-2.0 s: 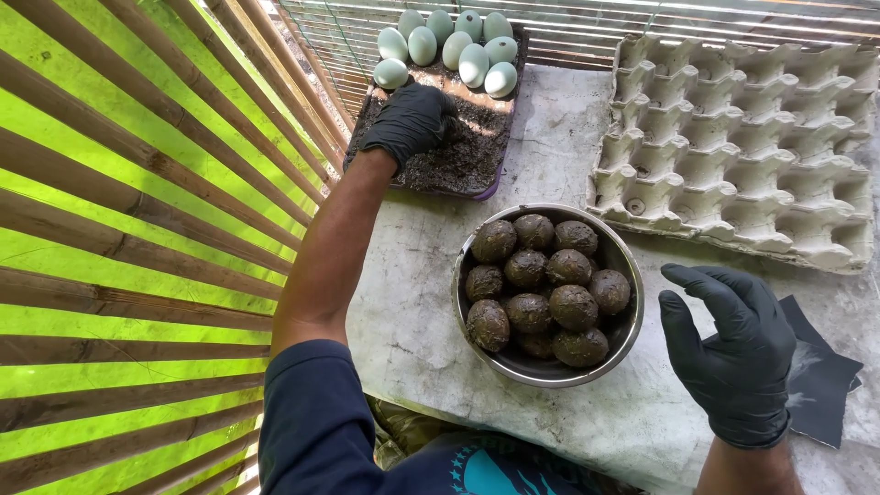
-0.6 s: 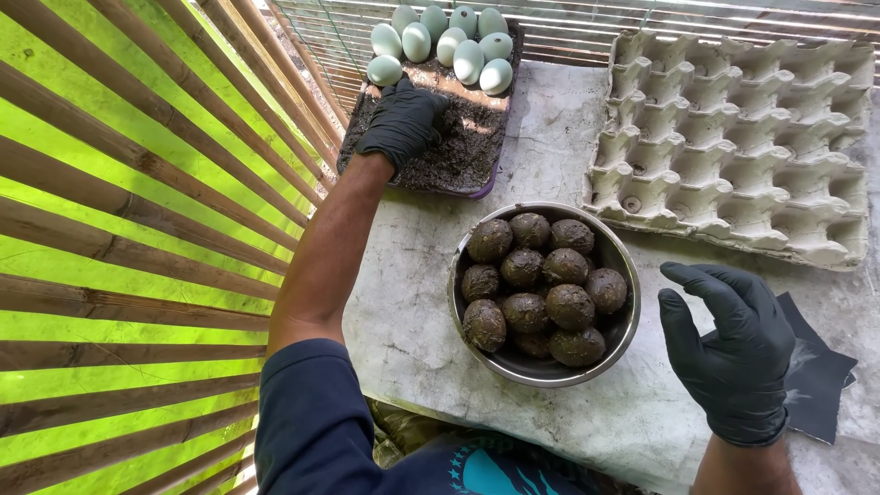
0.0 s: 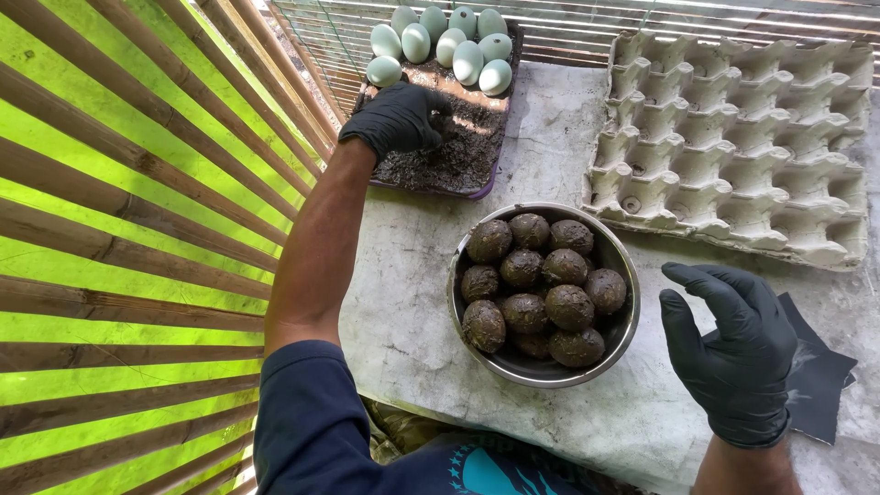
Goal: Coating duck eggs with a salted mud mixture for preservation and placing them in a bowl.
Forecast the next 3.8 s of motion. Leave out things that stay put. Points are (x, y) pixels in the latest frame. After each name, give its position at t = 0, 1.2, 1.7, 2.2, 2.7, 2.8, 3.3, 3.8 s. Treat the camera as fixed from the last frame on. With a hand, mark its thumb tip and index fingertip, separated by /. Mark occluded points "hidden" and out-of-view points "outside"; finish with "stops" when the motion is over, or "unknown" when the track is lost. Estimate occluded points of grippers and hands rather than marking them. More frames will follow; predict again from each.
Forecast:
mud-coated duck egg: (441, 127) (445, 123) (448, 124) (443, 132) (454, 127) (455, 116) (480, 107) (491, 110)
left hand: (442, 137)/(447, 129) (427, 110)/(437, 106) (424, 120)/(434, 104) (454, 137)/(424, 132) (454, 141)/(435, 116) (459, 134)/(439, 98) (481, 128)/(485, 93) (493, 132)/(478, 111)
right hand: (671, 288)/(678, 270) (668, 290)/(674, 271) (669, 289)/(674, 271) (667, 291)/(670, 271) (656, 291)/(660, 270) (658, 289)/(659, 272) (654, 294)/(657, 276) (647, 293)/(648, 276)

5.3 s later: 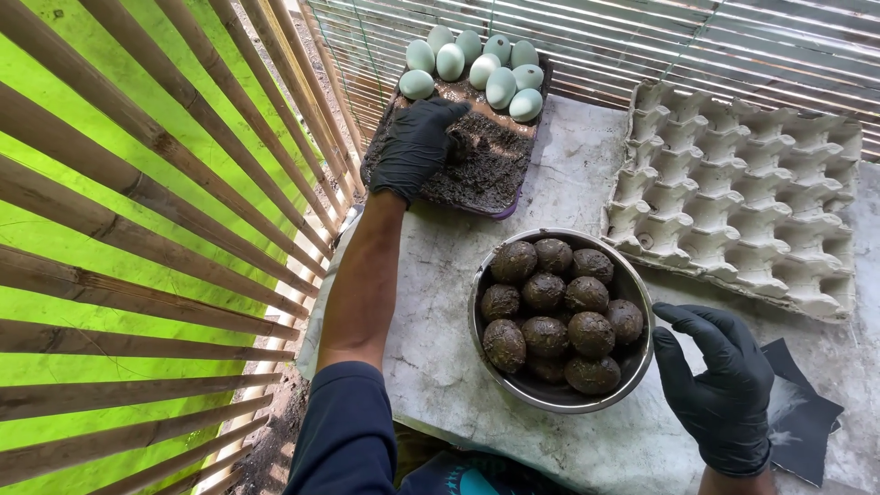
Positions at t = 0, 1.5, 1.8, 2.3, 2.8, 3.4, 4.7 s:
mud-coated duck egg: (452, 146) (480, 173) (482, 179) (482, 176) (481, 173) (477, 159) (469, 171)
left hand: (439, 129)/(471, 100) (472, 150)/(466, 166) (486, 180)/(476, 160) (486, 168)/(474, 151) (485, 173)/(468, 167) (482, 146)/(466, 144) (476, 159)/(458, 171)
right hand: (661, 327)/(666, 308) (671, 330)/(678, 312) (670, 329)/(675, 312) (670, 331)/(674, 313) (682, 323)/(686, 313) (685, 327)/(685, 313) (683, 333)/(689, 318)

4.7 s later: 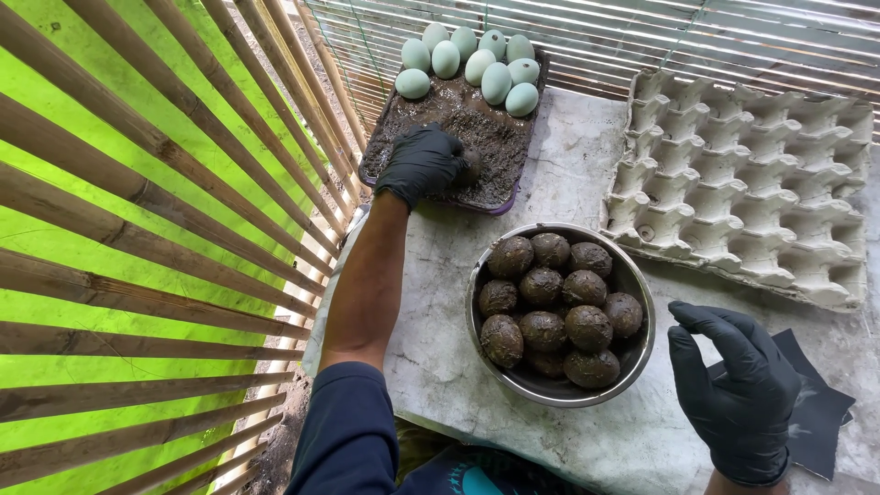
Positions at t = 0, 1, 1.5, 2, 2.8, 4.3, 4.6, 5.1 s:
mud-coated duck egg: (466, 168) (477, 177) (486, 176) (471, 164) (461, 136) (439, 148) (449, 153) (467, 161)
left hand: (472, 155)/(455, 168) (486, 178)/(479, 172) (484, 185)/(472, 180) (482, 153)/(463, 124) (427, 105)/(439, 80) (453, 137)/(427, 132) (456, 136)/(445, 136) (488, 141)/(473, 115)
right hand: (680, 325)/(685, 309) (702, 297)/(702, 278) (729, 306)/(725, 299) (728, 306)/(724, 298) (721, 304)/(718, 293) (702, 307)/(701, 295) stops

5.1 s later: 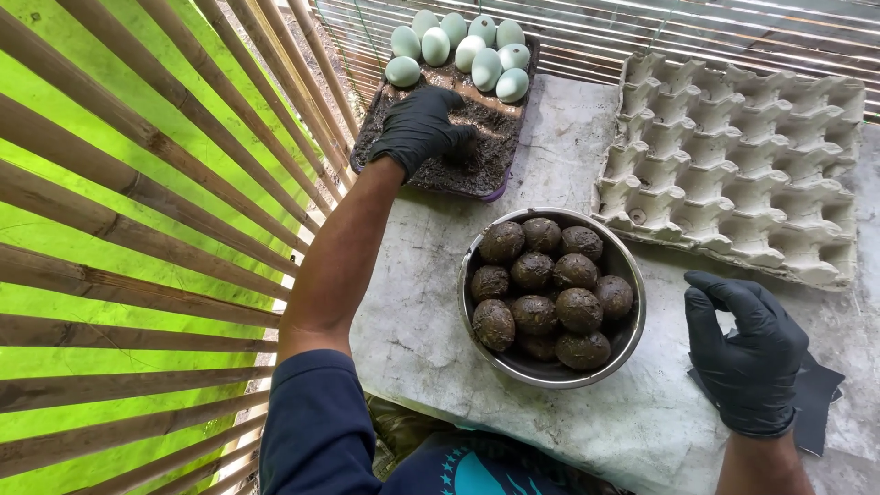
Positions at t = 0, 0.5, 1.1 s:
mud-coated duck egg: (461, 148) (463, 144) (548, 352)
left hand: (481, 128)/(466, 102) (457, 143)/(459, 148) (553, 363)/(579, 338)

